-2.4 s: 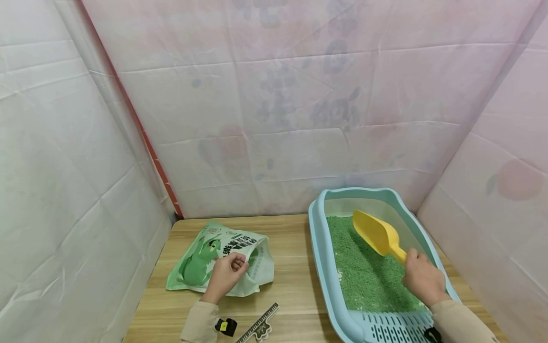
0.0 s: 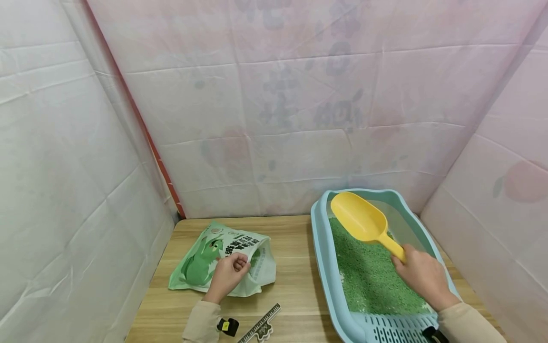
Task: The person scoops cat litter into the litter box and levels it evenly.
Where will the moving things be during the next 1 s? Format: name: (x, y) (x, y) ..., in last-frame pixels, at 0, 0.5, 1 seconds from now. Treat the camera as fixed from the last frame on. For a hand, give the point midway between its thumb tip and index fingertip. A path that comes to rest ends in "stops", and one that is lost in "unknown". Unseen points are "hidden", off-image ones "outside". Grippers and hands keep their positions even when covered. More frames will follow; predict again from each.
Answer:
yellow plastic scoop: (365, 222) (354, 221) (338, 227)
right hand: (411, 263) (399, 261) (383, 262)

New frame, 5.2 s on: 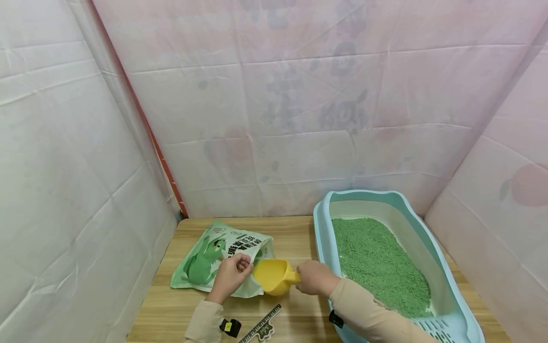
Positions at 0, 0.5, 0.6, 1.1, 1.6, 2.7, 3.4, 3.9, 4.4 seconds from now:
yellow plastic scoop: (275, 276) (267, 271) (266, 270) stops
right hand: (310, 290) (294, 287) (291, 287) (287, 288) (278, 282) (283, 293) (283, 293) (285, 291) (289, 291)

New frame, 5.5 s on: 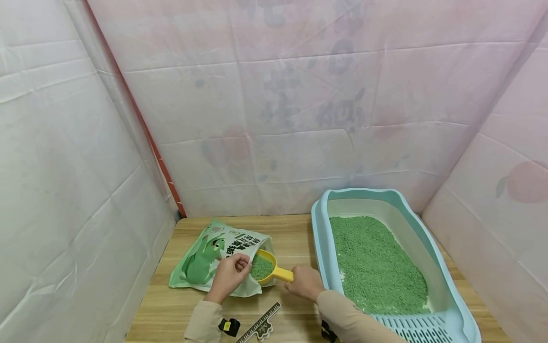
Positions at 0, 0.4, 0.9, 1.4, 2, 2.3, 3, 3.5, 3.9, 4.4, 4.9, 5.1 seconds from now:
yellow plastic scoop: (267, 266) (270, 265) (272, 266) (275, 268) (279, 271) (282, 271) (288, 271) (299, 265) (309, 246) (328, 236) (338, 234) (342, 233)
right hand: (298, 290) (303, 288) (308, 289) (316, 293) (324, 297) (330, 298) (342, 301) (355, 298) (361, 286) (377, 276) (389, 273) (393, 273)

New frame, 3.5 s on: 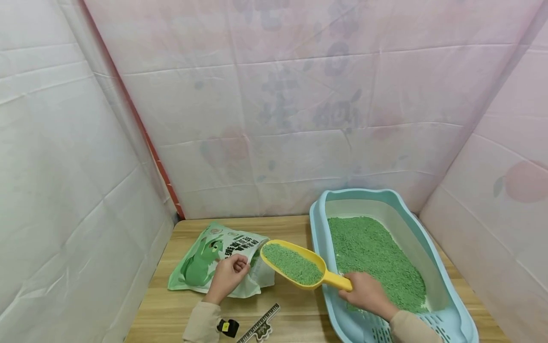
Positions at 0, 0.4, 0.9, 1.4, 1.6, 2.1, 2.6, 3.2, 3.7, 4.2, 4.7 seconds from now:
yellow plastic scoop: (298, 266) (308, 247) (326, 236) (336, 234) (340, 233) (353, 234) (358, 236) (368, 238) (372, 242) (377, 260) (376, 265)
right hand: (353, 298) (360, 286) (375, 276) (387, 273) (391, 273) (403, 274) (412, 275) (423, 276) (430, 278) (436, 287) (436, 289)

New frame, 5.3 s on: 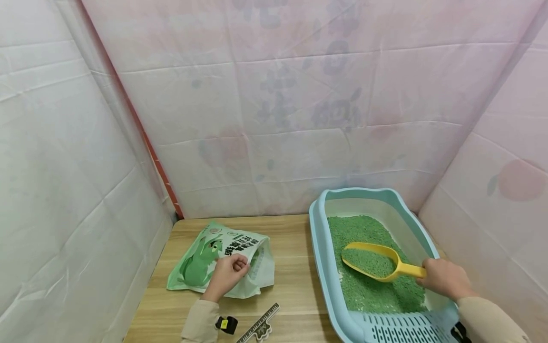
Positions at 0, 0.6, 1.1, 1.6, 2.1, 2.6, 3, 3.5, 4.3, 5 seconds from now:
yellow plastic scoop: (377, 263) (381, 278) (383, 277) (383, 284) (384, 288) (380, 279) (380, 281) (387, 281) (417, 277) (400, 265)
right hand: (436, 284) (444, 292) (449, 290) (449, 290) (449, 290) (434, 272) (425, 263) (424, 256) (445, 244) (446, 243)

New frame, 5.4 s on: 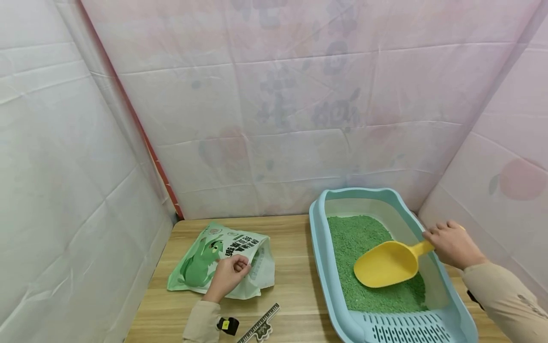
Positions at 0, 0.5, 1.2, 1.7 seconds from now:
yellow plastic scoop: (391, 263) (382, 248) (376, 229) (364, 227)
right hand: (447, 247) (448, 251) (446, 240) (431, 236)

